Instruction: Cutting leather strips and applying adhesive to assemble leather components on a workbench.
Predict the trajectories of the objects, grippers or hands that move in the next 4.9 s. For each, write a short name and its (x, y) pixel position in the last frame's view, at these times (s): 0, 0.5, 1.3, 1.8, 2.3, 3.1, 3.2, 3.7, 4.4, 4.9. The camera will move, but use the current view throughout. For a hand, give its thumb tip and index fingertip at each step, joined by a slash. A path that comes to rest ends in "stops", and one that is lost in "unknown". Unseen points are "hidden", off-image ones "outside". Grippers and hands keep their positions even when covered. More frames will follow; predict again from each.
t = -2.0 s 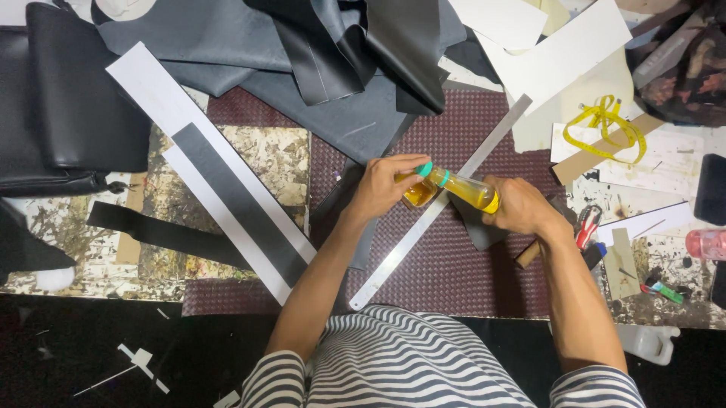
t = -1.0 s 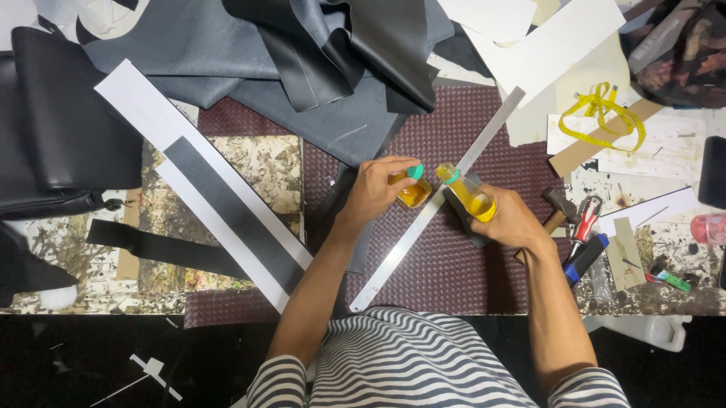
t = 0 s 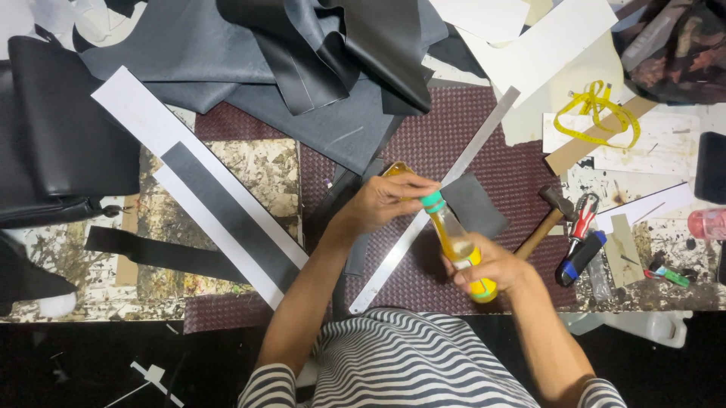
plastic bottle of yellow glue: (462, 252) (459, 289) (586, 224) (693, 245) (711, 245) (711, 245) (711, 245) (711, 245) (711, 245) hidden
green bottle cap: (432, 201) (451, 236) (630, 188) (703, 217) outside outside outside outside hidden hidden
small cardboard piece: hidden hidden hidden hidden hidden (559, 242) (564, 244) (432, 250) (358, 244) (310, 245)
left hand: (426, 207)/(437, 188) (446, 237)/(454, 221) (407, 210)/(408, 172) (312, 218)/(316, 203) (320, 224)/(314, 214) (399, 259)/(403, 249) (408, 265)/(411, 254) (430, 255)/(428, 248) (350, 247)/(350, 237) (304, 252)/(301, 242)
right hand: (454, 280)/(447, 265) (458, 323)/(445, 306) (556, 231)/(560, 229) (678, 234)/(718, 256) (673, 261)/(708, 271) (564, 250)/(568, 241) (567, 252)/(570, 245) (430, 260)/(431, 252) (424, 266)/(422, 257) (571, 258)/(601, 265)

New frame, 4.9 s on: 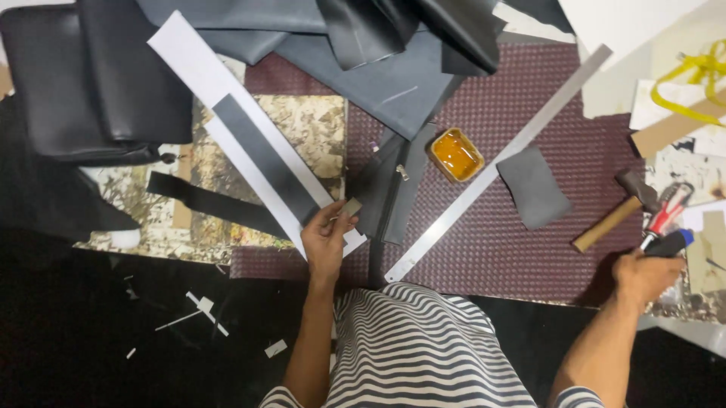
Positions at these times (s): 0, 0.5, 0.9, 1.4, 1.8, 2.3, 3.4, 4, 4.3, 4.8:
blue and black utility knife: (667, 246) (663, 267) (414, 194) (332, 179) (332, 178) (306, 171) (324, 165) (325, 169) (309, 155) (314, 154)
small cardboard piece: (352, 207) (309, 174) (306, 140) (307, 139) (303, 139) (306, 140) (312, 137) stops
left hand: (346, 214)/(343, 203) (301, 177)/(302, 171) (299, 140)/(300, 135) (302, 151)/(300, 140) (296, 151)/(295, 141) (301, 151)/(301, 136) (313, 150)/(304, 141) (304, 142)/(306, 133) stops
right hand: (640, 252)/(677, 263) (650, 267)/(671, 273) (411, 206)/(412, 200) (328, 199)/(341, 171) (322, 205)/(342, 173) (302, 201)/(321, 158) (323, 184)/(339, 159) (322, 186)/(339, 159) (309, 178)/(316, 142) (318, 181)/(320, 145)

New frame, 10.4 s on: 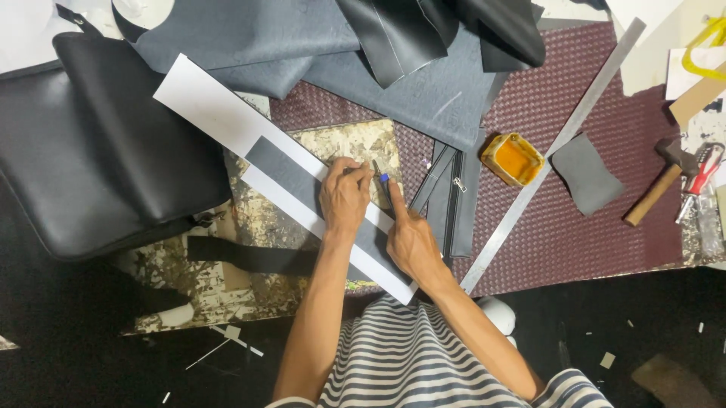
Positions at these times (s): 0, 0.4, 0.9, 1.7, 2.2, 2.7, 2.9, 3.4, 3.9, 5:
blue and black utility knife: (387, 192) (388, 192) (392, 195) (393, 199) (395, 209) (435, 181) (457, 189) (574, 226) (570, 247) (570, 247)
small cardboard piece: (375, 168) (376, 167) (377, 167) (376, 168) (377, 168) (373, 168) (376, 171) (386, 195) (416, 219) (404, 229)
left hand: (370, 173)/(368, 164) (370, 172)/(367, 164) (371, 173)/(368, 164) (370, 172)/(369, 164) (371, 173)/(368, 164) (371, 175)/(367, 166) (375, 180)/(369, 173) (388, 201)/(383, 187) (413, 224)/(414, 207) (403, 232)/(406, 219)
right hand: (398, 228)/(394, 184) (398, 228)/(393, 185) (400, 232)/(396, 188) (403, 235)/(398, 191) (405, 242)/(400, 198) (422, 205)/(437, 177) (454, 213)/(473, 191) (548, 242)/(580, 242) (460, 226)/(456, 209) (413, 230)/(408, 227)

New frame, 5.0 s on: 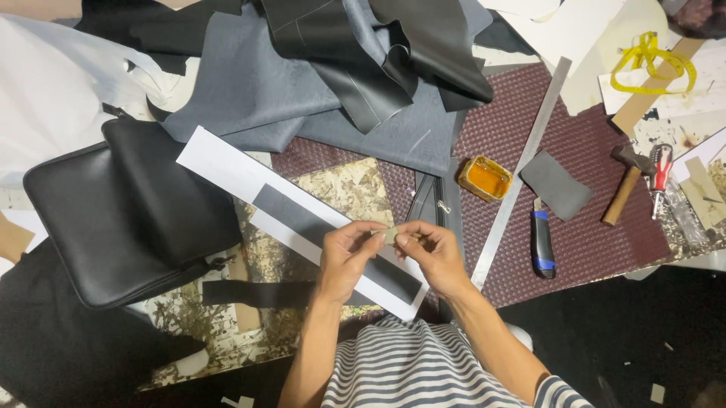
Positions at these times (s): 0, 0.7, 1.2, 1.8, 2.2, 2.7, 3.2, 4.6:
small cardboard piece: (389, 236) (401, 251) (395, 237) (391, 244) (419, 246) (454, 240) (469, 238) (523, 165)
small cardboard square: hidden hidden hidden hidden (380, 236) (417, 214) (433, 220) (433, 220)
left hand: (387, 235)/(389, 226) (403, 254)/(400, 238) (396, 244)/(393, 237) (395, 249)/(392, 244) (382, 241)/(382, 233) (418, 216)/(418, 206) (373, 246)/(345, 220) (340, 249)/(298, 230)
right hand: (398, 236)/(394, 236) (404, 247)/(403, 238) (391, 250)/(388, 234) (392, 244)/(392, 242) (423, 242)/(422, 240) (442, 245)/(443, 232) (471, 237)/(469, 229) (518, 166)/(524, 158)

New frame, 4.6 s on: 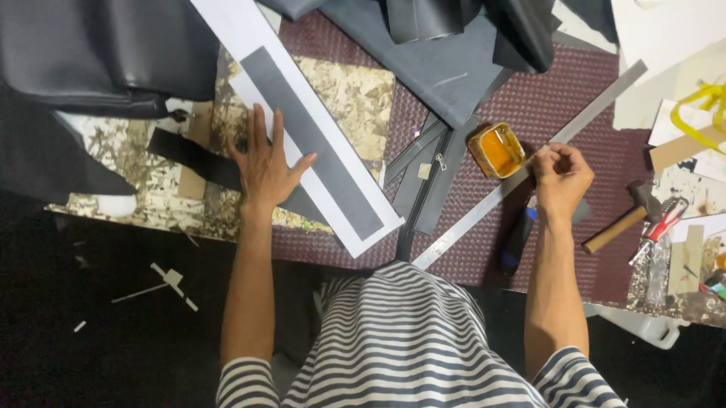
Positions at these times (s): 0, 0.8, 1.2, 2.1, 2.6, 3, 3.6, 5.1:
small cardboard piece: (541, 152) (387, 221) (413, 204) (504, 148) (521, 168) (503, 152) (265, 48) (249, 52)
left hand: (315, 154)/(278, 111) (307, 154)/(266, 111) (303, 155)/(263, 112) (299, 154)/(262, 108) (295, 150)/(263, 111) (296, 152)/(263, 111) (281, 132)/(264, 110) (276, 119)/(252, 83)
right hand: (536, 150)/(547, 144) (391, 224)/(389, 220) (414, 206)/(411, 200) (502, 150)/(509, 141) (521, 173)/(532, 161) (503, 151)/(503, 142) (267, 50)/(261, 43) (254, 48)/(252, 50)

